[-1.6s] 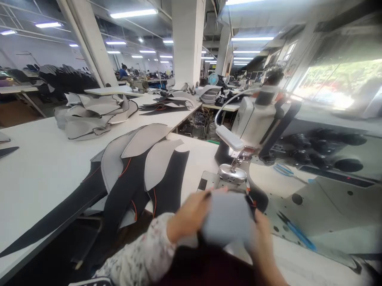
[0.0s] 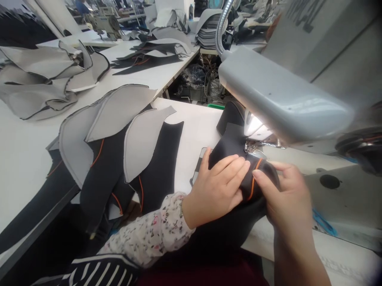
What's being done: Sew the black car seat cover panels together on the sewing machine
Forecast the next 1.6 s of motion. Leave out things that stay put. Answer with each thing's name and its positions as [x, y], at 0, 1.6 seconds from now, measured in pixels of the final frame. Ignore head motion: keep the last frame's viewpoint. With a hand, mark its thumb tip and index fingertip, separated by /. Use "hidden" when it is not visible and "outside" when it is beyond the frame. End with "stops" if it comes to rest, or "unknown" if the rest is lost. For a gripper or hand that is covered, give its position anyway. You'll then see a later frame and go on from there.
left hand: [239, 184]/[250, 164] [217, 178]/[223, 183]

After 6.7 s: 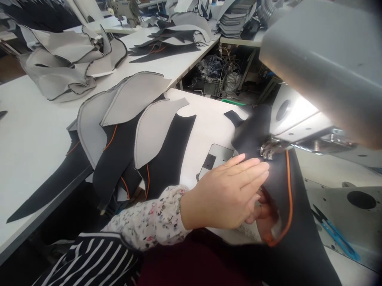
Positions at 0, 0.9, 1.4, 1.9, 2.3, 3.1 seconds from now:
black and gray seat cover panel with orange piping: [164, 147] [165, 148] [169, 180] [212, 241] [235, 200] [250, 202]
left hand: [254, 195]/[267, 174] [161, 103]/[157, 104] [148, 142]/[151, 150] [198, 200]/[212, 189] [236, 175]/[235, 143] [255, 183]/[272, 172]

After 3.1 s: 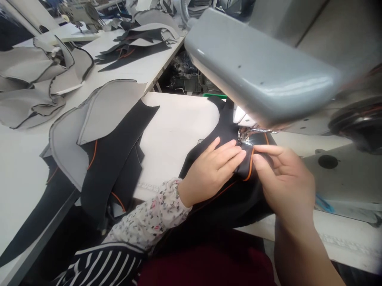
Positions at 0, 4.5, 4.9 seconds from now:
black and gray seat cover panel with orange piping: [230, 187] [240, 178] [244, 170]
left hand: [234, 168]/[247, 155] [247, 185]/[246, 160] [236, 181]/[244, 160]

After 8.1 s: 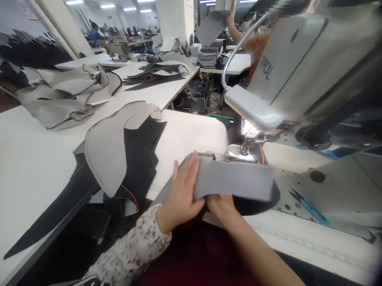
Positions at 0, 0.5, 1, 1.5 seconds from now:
black and gray seat cover panel with orange piping: [218, 181] [236, 171] [241, 168] [242, 171]
left hand: [203, 193]/[202, 160] [229, 168]/[219, 139] [241, 171]/[251, 161] [244, 171]/[251, 161]
right hand: [202, 176]/[201, 169] [243, 169]/[243, 169] [258, 166]/[259, 155] [256, 163]/[257, 154]

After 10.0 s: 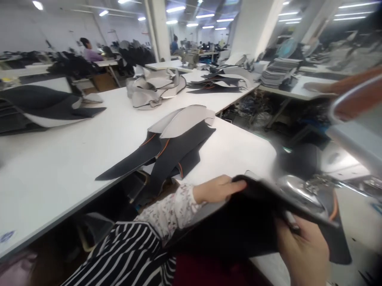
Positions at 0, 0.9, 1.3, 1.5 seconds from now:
black and gray seat cover panel with orange piping: [251, 214] [277, 224] [278, 216] [281, 223]
left hand: [250, 184]/[241, 199] [289, 218]/[306, 204] [283, 206]/[293, 199] [294, 207]/[307, 204]
right hand: [276, 214]/[270, 206] [292, 205]/[292, 210] [292, 200]/[302, 216] [312, 211]/[324, 209]

